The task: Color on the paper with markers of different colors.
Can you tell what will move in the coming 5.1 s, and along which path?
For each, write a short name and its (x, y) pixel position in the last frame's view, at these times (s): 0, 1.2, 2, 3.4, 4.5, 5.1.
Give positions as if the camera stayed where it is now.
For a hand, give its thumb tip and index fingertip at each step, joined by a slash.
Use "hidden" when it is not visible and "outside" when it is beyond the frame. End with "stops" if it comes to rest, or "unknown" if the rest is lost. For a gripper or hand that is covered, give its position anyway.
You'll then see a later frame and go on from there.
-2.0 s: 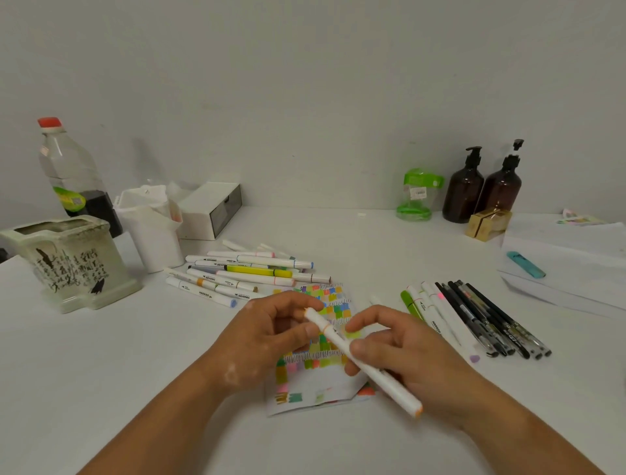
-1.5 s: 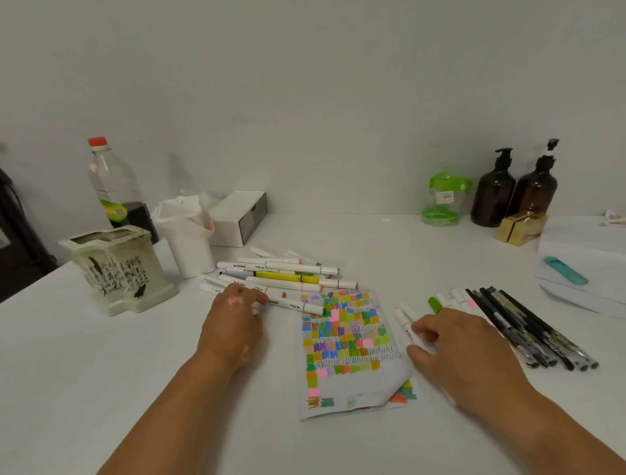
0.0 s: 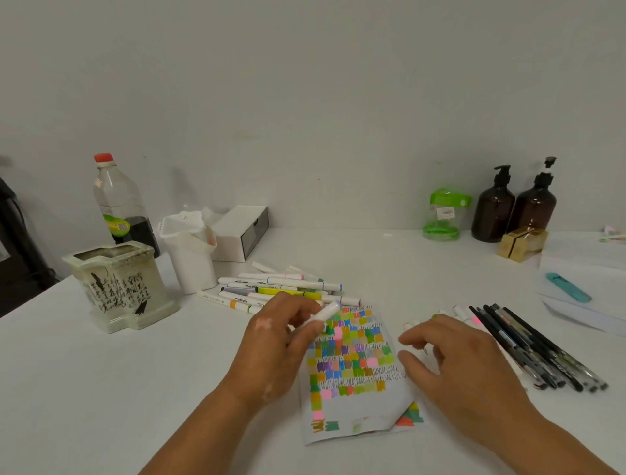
white marker with blue ends: (311, 322) (399, 345) (424, 339) (406, 347) (429, 331) (405, 343)
paper with colorful swatches: (356, 372) (356, 372) (339, 366) stops
left hand: (322, 320)/(323, 314) (377, 357)/(384, 357) (373, 409)/(359, 351) (373, 406)/(363, 351) (355, 357)/(364, 338) (352, 352)/(359, 334)
right hand: (399, 359)/(399, 351) (378, 358)/(378, 350) (383, 340)/(392, 359) (374, 373)/(377, 378) (403, 338)/(398, 334) (375, 346)/(376, 337)

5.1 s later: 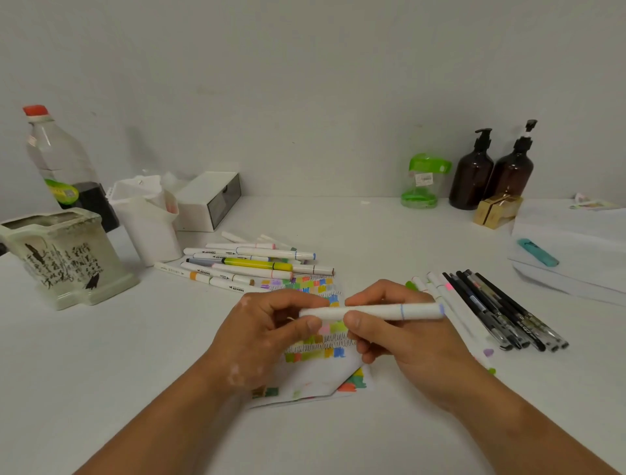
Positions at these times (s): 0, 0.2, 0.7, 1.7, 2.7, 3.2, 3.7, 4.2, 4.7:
white marker with blue ends: (373, 312) (352, 318) (390, 326) (408, 309) hidden hidden hidden hidden hidden
white marker with green ends: (237, 286) (237, 286) (237, 286) (263, 309) (331, 318) (354, 326) (402, 305) (386, 325) (387, 328)
paper with colorful swatches: (306, 341) (306, 341) (306, 341) (332, 360) (319, 368) (319, 368) (319, 368) (291, 351) (292, 354)
left hand: (320, 322)/(329, 304) (305, 315)/(316, 300) (314, 343)/(305, 308) (250, 312)/(261, 304) (310, 324)/(320, 303) (340, 334)/(349, 328) (358, 431)/(349, 334) (327, 400)/(321, 320) (327, 397)/(320, 322)
right hand: (343, 316)/(345, 307) (401, 284)/(339, 305) (377, 318)/(378, 308) (345, 365)/(350, 357) (348, 323)/(354, 312) (332, 341)/(337, 328) (386, 307)/(379, 307) (351, 341)/(351, 341) (347, 346)/(350, 348)

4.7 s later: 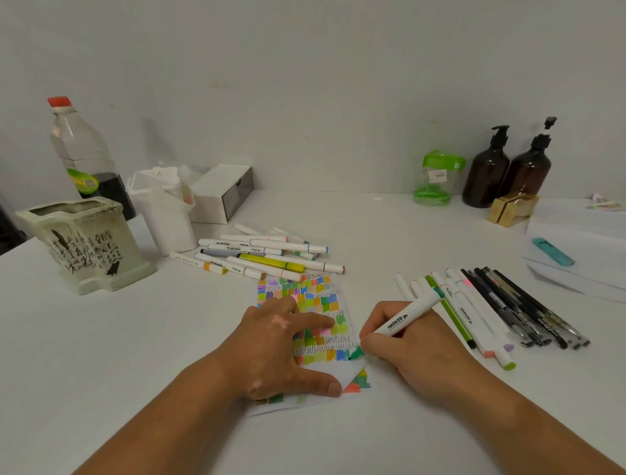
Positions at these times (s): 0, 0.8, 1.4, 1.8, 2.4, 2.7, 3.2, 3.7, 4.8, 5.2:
white marker with green ends: (402, 319) (439, 290) (424, 287) (393, 301) (367, 324) (391, 337) (407, 337) stops
white marker with ochre ends: (230, 265) (230, 265) (230, 265) (230, 265) (230, 265) (230, 265) (242, 270) (266, 287) (323, 286) (349, 300)
paper with colorful swatches: (306, 339) (306, 339) (306, 339) (306, 339) (306, 339) (306, 339) (306, 339) (319, 343) (336, 321) (336, 321)
left hand: (341, 386)/(333, 313) (323, 335)/(325, 290) (325, 320)/(331, 300) (331, 322)/(345, 302) (313, 306)/(323, 293) (311, 306)/(314, 287) (262, 286)/(270, 269) (276, 286)/(280, 274) (305, 299)/(300, 282) (330, 312)/(338, 290)
right hand: (360, 337)/(363, 339) (392, 299)/(400, 302) (387, 300)/(392, 300) (372, 314)/(368, 310) (405, 282)/(344, 301) (372, 331)/(374, 318) (390, 317)/(401, 306) (384, 314)/(396, 308) (362, 301)/(361, 280) (373, 306)/(375, 292)

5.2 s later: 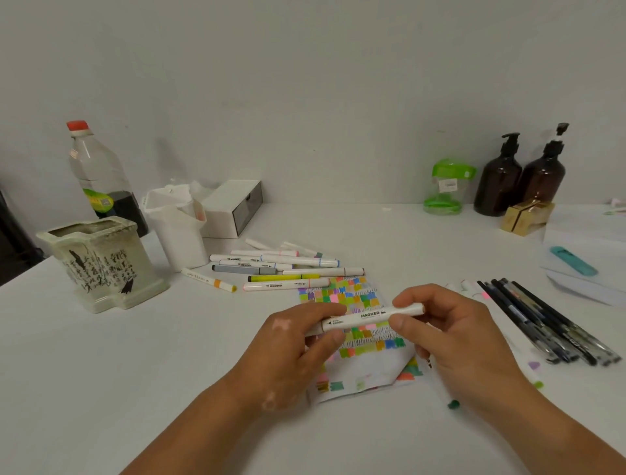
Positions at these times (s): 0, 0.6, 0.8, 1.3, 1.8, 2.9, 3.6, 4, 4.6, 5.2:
white marker with ochre ends: (365, 318) (410, 325) (381, 340) (366, 347) (371, 348) (433, 312) (406, 323) (404, 325) (425, 346) (431, 353)
left hand: (345, 330)/(352, 307) (333, 360)/(331, 312) (334, 379)/(328, 331) (337, 390)/(330, 335) (337, 391)/(330, 335) (299, 322)/(312, 303) (341, 331)/(352, 330) (335, 321)/(347, 332) (340, 340)/(333, 323) (340, 366)/(333, 332)
right hand: (389, 323)/(392, 310) (386, 326)/(391, 329) (351, 340)/(348, 340) (335, 354)/(340, 352) (339, 356)/(344, 357) (389, 312)/(389, 309) (380, 327)/(377, 326) (363, 326)/(367, 322) (397, 330)/(401, 317) (400, 300)/(397, 298)

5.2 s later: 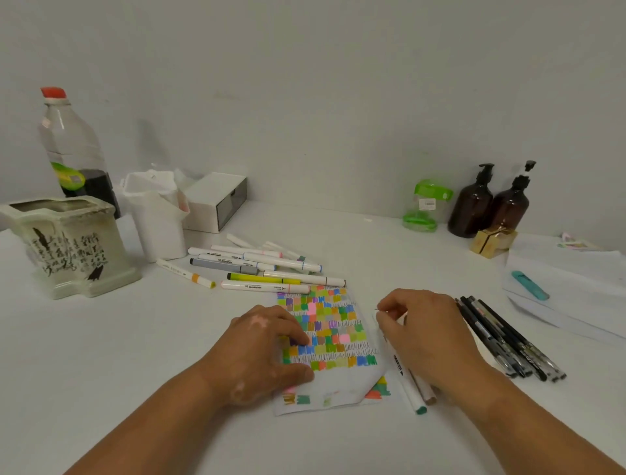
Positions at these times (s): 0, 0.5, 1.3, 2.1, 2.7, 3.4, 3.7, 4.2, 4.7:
white marker with ochre ends: (414, 362) (396, 348) (396, 348) (396, 348) (396, 348) (396, 348) (396, 348) (396, 348) hidden
white marker with brown ends: (306, 278) (298, 278) (370, 316) (369, 334) (364, 356) (362, 356) (364, 358) (366, 354) (410, 320)
left hand: (317, 370)/(311, 336) (311, 370)/(308, 336) (335, 348)/(334, 327) (337, 342)/(344, 343) (309, 411)/(312, 348) (307, 411)/(310, 350) (306, 410)/(309, 349) (307, 412)/(309, 350) (283, 319)/(299, 306)
right hand: (379, 309)/(376, 307) (331, 284)/(323, 271) (337, 347)/(335, 327) (330, 341)/(338, 338) (321, 370)/(325, 368) (321, 372)/(327, 371) (323, 372)/(327, 372) (326, 368)/(331, 370) (367, 318)/(371, 323)

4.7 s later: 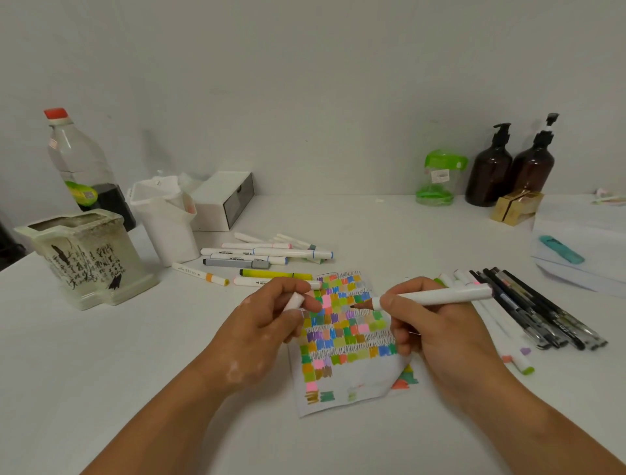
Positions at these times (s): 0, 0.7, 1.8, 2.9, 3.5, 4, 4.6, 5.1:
white marker with brown ends: (424, 298) (389, 313) (410, 328) hidden (411, 358) stops
white marker with peach ends: (277, 282) (277, 282) (277, 282) (267, 284) (346, 290) (364, 309) (391, 318) (377, 337)
left hand: (296, 308)/(311, 294) (327, 325)/(346, 316) (323, 332)/(317, 312) (313, 346)/(306, 324) (323, 327)/(324, 314) (321, 332)/(332, 320) (342, 358)/(344, 327) (322, 394)/(322, 328)
right hand: (380, 300)/(385, 304) (361, 314)/(365, 319) (393, 318)/(396, 310) (297, 288)/(294, 279) (358, 322)/(350, 312) (352, 311)/(353, 303) (351, 315)/(370, 326) (333, 354)/(333, 359)

